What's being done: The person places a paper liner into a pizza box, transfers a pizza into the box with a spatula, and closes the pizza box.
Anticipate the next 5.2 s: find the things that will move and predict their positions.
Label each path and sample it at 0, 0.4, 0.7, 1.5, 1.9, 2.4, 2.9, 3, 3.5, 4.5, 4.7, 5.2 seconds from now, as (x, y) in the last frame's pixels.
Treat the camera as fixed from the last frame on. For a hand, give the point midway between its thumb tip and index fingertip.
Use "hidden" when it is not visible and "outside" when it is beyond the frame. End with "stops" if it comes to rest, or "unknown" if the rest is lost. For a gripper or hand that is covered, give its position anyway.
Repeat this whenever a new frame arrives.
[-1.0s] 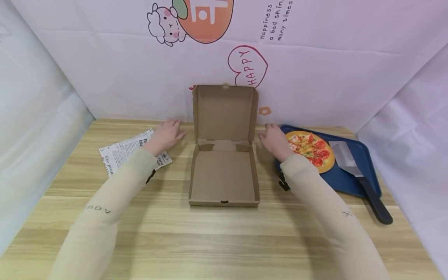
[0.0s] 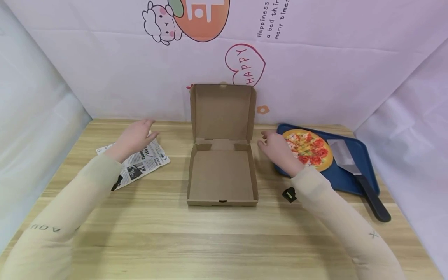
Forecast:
left hand: (160, 126) (144, 127) (136, 130) (120, 140) (113, 144) (114, 159) (119, 166) (120, 167) (123, 166) (114, 157) (115, 152) (114, 150)
right hand: (265, 136) (264, 141) (261, 145) (257, 155) (256, 159) stops

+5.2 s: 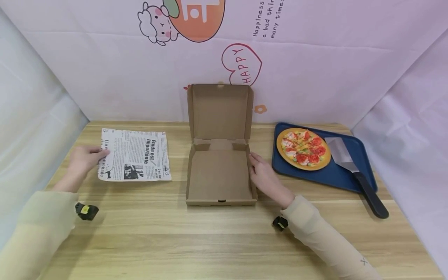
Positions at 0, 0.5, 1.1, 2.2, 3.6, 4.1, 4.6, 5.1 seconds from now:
newsprint-patterned paper liner: (135, 156) (136, 155) (147, 157) (171, 165) (195, 171) (205, 172) (214, 171) (219, 172)
left hand: (111, 152) (112, 150) (123, 151) (150, 153) (176, 160) (186, 161) (194, 162) (200, 163)

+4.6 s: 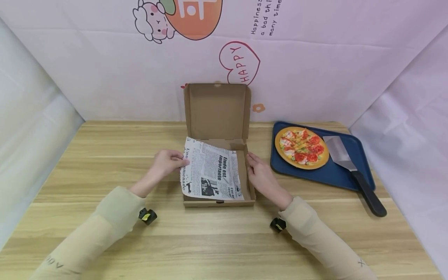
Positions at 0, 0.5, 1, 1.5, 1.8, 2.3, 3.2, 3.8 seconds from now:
left hand: (191, 162) (198, 163) (200, 164) (195, 159) (193, 157) (193, 161) (192, 163) unknown

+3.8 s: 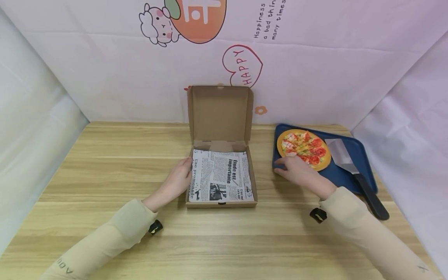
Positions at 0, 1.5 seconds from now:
right hand: (279, 167) (330, 163)

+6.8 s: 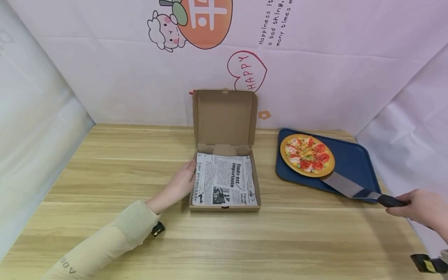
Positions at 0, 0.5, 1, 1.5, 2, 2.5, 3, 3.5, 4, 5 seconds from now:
metal spatula with black handle: hidden hidden hidden (351, 191) (345, 188) (339, 183) (334, 179) (331, 176) stops

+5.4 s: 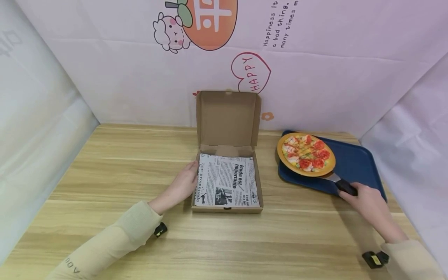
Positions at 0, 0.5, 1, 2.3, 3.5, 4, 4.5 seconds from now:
pizza with tomato toppings: (306, 154) (305, 156) (301, 158) (286, 159) (254, 164) (242, 168) (233, 173)
metal spatula with black handle: (335, 178) (335, 181) (334, 183) (322, 185) (291, 183) (278, 184) (269, 187)
right hand: (347, 190) (348, 193) (349, 195) (338, 199) (308, 195) (295, 195) (286, 197)

